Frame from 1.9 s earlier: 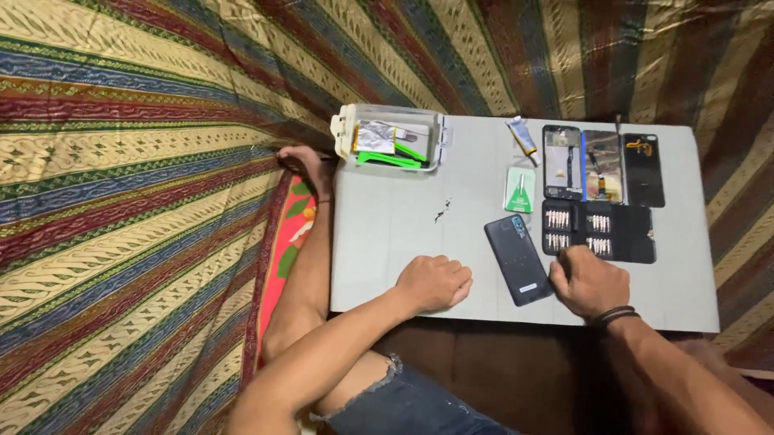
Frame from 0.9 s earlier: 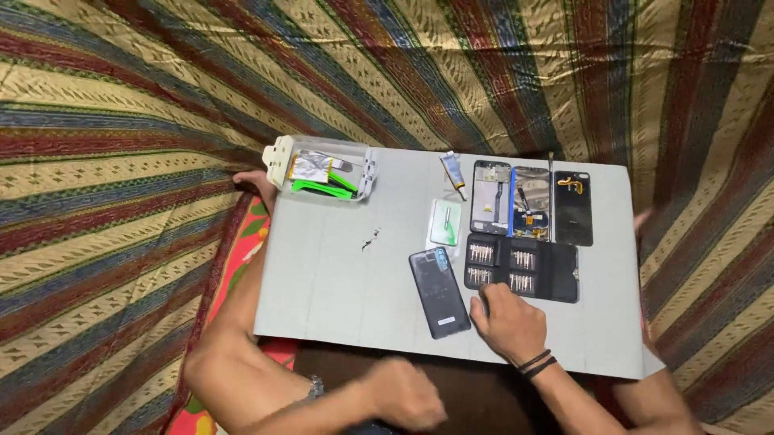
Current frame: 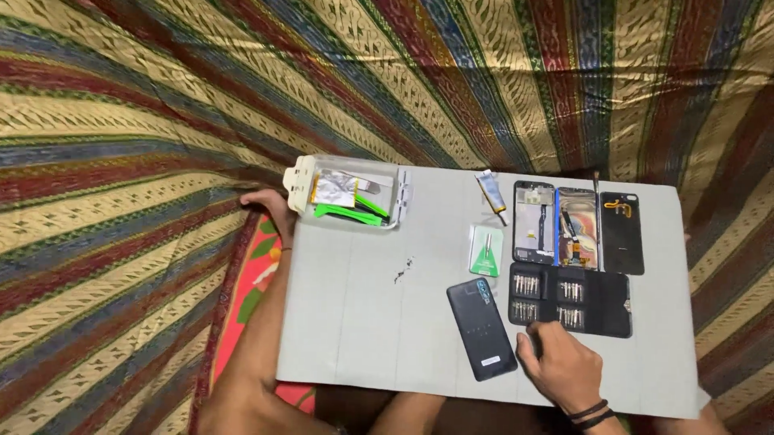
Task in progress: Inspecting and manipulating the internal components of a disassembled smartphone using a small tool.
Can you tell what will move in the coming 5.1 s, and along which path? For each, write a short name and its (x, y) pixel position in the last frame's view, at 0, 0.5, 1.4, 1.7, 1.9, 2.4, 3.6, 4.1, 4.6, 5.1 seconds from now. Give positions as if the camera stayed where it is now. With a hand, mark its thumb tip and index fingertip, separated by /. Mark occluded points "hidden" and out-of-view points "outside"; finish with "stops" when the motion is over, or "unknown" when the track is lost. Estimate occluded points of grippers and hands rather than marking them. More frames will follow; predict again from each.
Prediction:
left hand: (472, 332)/(474, 302) (447, 348)/(444, 316) outside (443, 343)/(431, 353) (434, 328)/(421, 342) (434, 326)/(423, 342) (436, 326)/(423, 343) (437, 328)/(424, 341) (438, 326)/(442, 313) (462, 335)/(453, 309)
right hand: (525, 334)/(535, 335) (522, 337)/(532, 335) (523, 341)/(535, 340) (525, 345)/(536, 343) (526, 344)/(537, 344) (525, 345)/(536, 343) (528, 344)/(539, 343) (528, 344)/(539, 344) (550, 343)/(546, 329) (539, 335)/(531, 321)

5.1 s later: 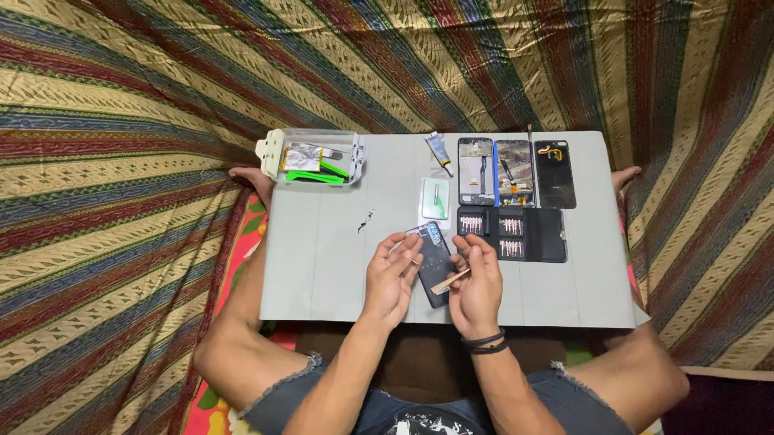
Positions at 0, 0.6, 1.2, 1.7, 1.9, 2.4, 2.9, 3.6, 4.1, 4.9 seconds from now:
gold precision screwdriver: (451, 280) (454, 269) (437, 277) (433, 280) (435, 281) (427, 279) (426, 286) (428, 275) (422, 274) (419, 273)
left hand: (411, 254)/(404, 235) (417, 251)/(408, 235) (410, 252)/(400, 233) (401, 257)/(408, 254) (408, 263)/(412, 253) (413, 265)/(415, 263) (413, 274)/(415, 275) (414, 260)/(418, 257) (410, 262)/(413, 262) (407, 262)/(412, 263)
right hand: (477, 250)/(471, 239) (494, 261)/(492, 251) (444, 277)/(438, 270) (435, 290)/(430, 284) (439, 288)/(431, 289) (443, 293)/(430, 295) (438, 299)/(427, 303) (431, 284)/(435, 283) (430, 282)/(428, 286) (426, 281)/(429, 286)

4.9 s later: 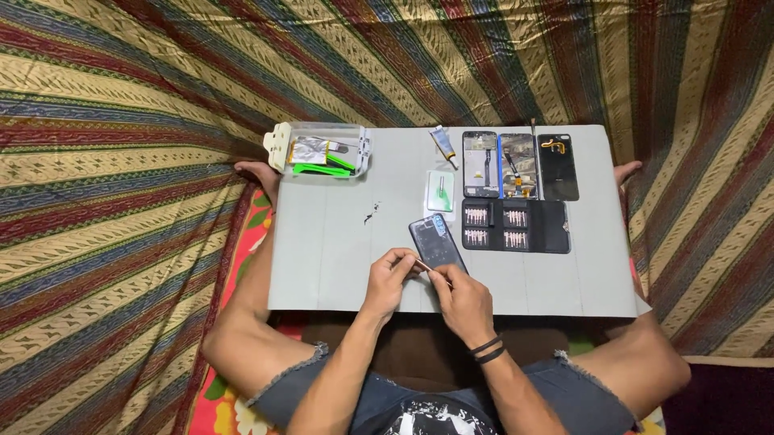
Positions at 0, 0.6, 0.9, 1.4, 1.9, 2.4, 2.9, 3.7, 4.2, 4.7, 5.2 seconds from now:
gold precision screwdriver: (424, 266) (427, 266) (441, 270) (428, 265) (430, 267) (431, 259) (506, 172) (483, 130) (497, 113) (461, 153) (450, 178)
opened phone chassis with black flex cable: (480, 164) (480, 164) (480, 164) (480, 164) (480, 164) (480, 164) (480, 164) (480, 163) (485, 146) (440, 191) (406, 214)
left hand: (413, 255)/(418, 256) (420, 256)/(421, 256) (421, 259)/(421, 258) (419, 258)/(421, 259) (420, 259)/(421, 259) (426, 256)/(425, 257) (396, 217)/(397, 217) (409, 223)/(410, 224) (409, 223)/(411, 224) (405, 218)/(406, 211) (403, 223)/(403, 224)
right hand: (433, 273)/(435, 278) (438, 270)/(434, 276) (436, 274)/(442, 268) (437, 272)/(439, 276) (440, 270)/(441, 278) (439, 263)/(437, 265) (496, 180)/(500, 177) (481, 146)/(480, 125) (490, 127)/(492, 116) (450, 164)/(447, 155) (443, 194)/(445, 179)

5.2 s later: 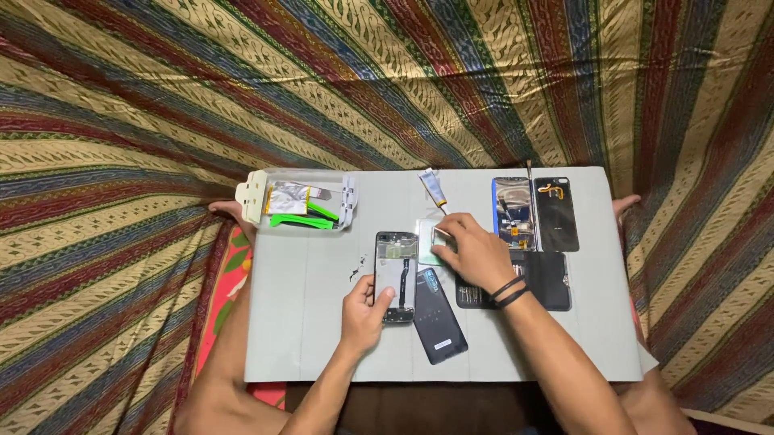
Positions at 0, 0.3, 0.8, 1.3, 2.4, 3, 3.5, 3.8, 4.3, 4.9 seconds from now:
gold precision screwdriver: (443, 233) (442, 242) (410, 225) (448, 204) hidden (451, 313) (494, 249) (519, 212) (493, 215) (488, 229)
dark blue phone back cover with white label: (437, 317) (437, 317) (437, 317) (437, 317) (437, 317) (435, 322) (475, 279) (493, 208) (472, 209) (471, 212)
green and white card in plastic sleeve: (428, 243) (432, 240) (401, 218) stops
glue tube: (433, 188) (433, 188) (433, 188) (432, 188) (550, 216) stops
right hand: (435, 251)/(437, 232) (437, 260)/(443, 238) (407, 240)/(409, 221) (444, 208)/(459, 208) (502, 270)/(508, 272) (436, 332)/(458, 315) (497, 285)/(507, 285) (510, 217)/(520, 215) (489, 222)/(498, 221) (486, 241)/(488, 220)

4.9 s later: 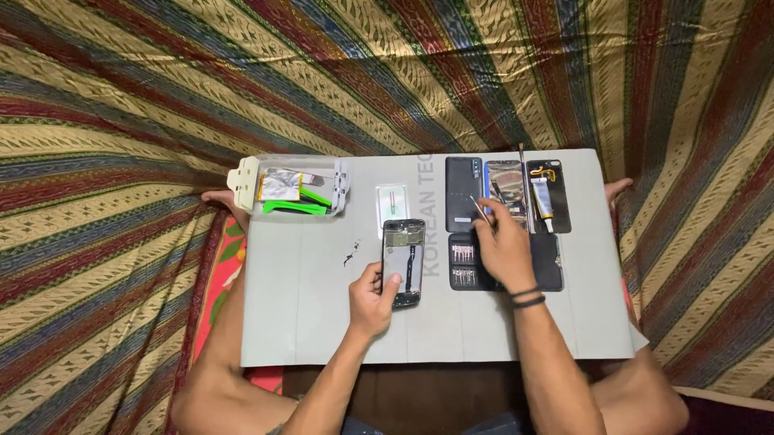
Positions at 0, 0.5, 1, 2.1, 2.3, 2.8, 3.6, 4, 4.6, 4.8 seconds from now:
gold precision screwdriver: (481, 211) (434, 287) (437, 296) (467, 290) (457, 289) (449, 289) (442, 292) stops
left hand: (398, 273)/(398, 274) (395, 275)/(386, 259) (401, 274)/(401, 262) (378, 255)/(424, 269) (374, 251)/(422, 268) stops
right hand: (480, 223)/(481, 203) (432, 305)/(434, 271) (429, 291)/(440, 280) (457, 282)/(447, 278) (445, 283)/(436, 282) (430, 283)/(428, 284) (427, 283)/(425, 287) (427, 284)/(422, 281) (431, 283)/(421, 281) (424, 284)/(420, 276)

